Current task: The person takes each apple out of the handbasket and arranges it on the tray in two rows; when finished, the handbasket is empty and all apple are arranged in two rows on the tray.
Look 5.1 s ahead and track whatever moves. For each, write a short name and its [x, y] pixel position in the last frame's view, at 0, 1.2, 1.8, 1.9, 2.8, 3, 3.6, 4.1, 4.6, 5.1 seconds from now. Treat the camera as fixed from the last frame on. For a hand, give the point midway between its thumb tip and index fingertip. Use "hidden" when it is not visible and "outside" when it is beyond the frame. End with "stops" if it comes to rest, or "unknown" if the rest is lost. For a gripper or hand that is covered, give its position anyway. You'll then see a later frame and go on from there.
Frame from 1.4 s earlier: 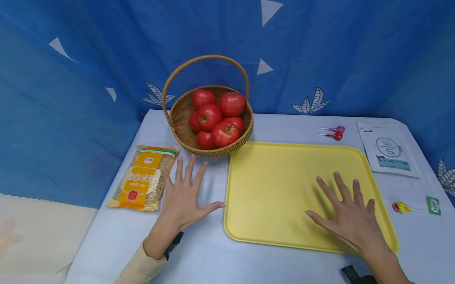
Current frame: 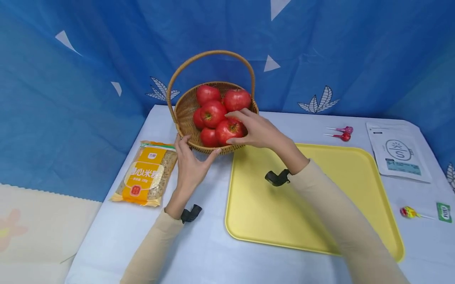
red apple: [230, 131] [231, 124] [263, 155] [263, 159] stops
red apple: [213, 114] [213, 114] [213, 114] [213, 114] [213, 114] [213, 114] [211, 116] [241, 111] [293, 154] [291, 164]
right hand: [226, 130] [226, 124] [259, 155] [259, 159] [248, 128] [226, 117] [206, 117] [238, 112] [295, 152] [291, 157]

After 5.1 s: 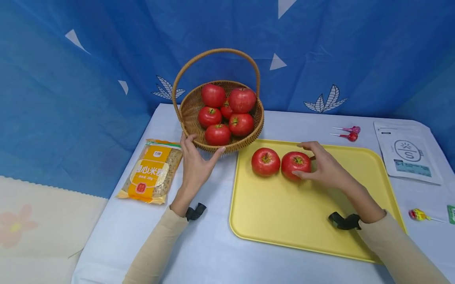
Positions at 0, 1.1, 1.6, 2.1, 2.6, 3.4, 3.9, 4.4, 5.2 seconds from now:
red apple: [242, 100] [238, 102] [241, 103] [283, 113] [333, 159] [330, 169] [329, 175] hidden hidden
right hand: [296, 158] [233, 102] [237, 104] [282, 118] [332, 164] [329, 170] [294, 141] [238, 104] [210, 79]

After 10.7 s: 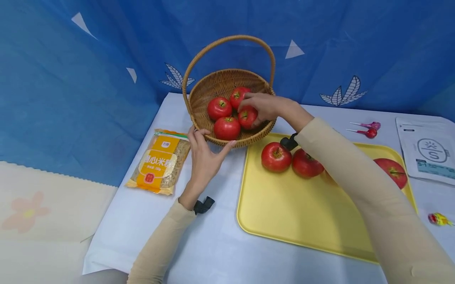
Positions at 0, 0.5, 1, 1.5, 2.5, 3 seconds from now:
red apple: [250, 118] [255, 113] [278, 179] [278, 190] stops
right hand: [245, 118] [252, 114] [277, 182] [276, 195] [240, 118] [224, 127]

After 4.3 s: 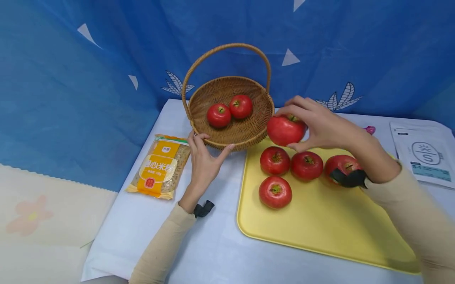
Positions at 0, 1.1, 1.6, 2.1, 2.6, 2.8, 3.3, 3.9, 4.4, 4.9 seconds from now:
red apple: [241, 106] [241, 106] [241, 106] [241, 106] [241, 106] [241, 107] [239, 108] [241, 98] [288, 119] [363, 175]

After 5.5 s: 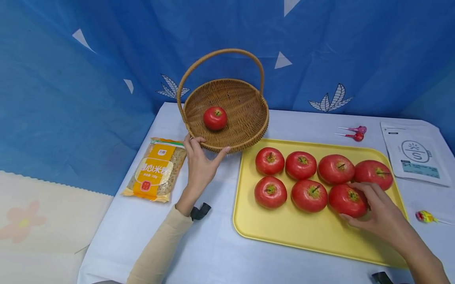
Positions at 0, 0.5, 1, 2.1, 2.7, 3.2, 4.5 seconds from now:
red apple: [215, 118] [215, 118] [215, 118] [214, 119] [218, 124] [244, 120] [388, 210]
right hand: [349, 205] [335, 186] [270, 146] [210, 119] [214, 125] [240, 122] [388, 215]

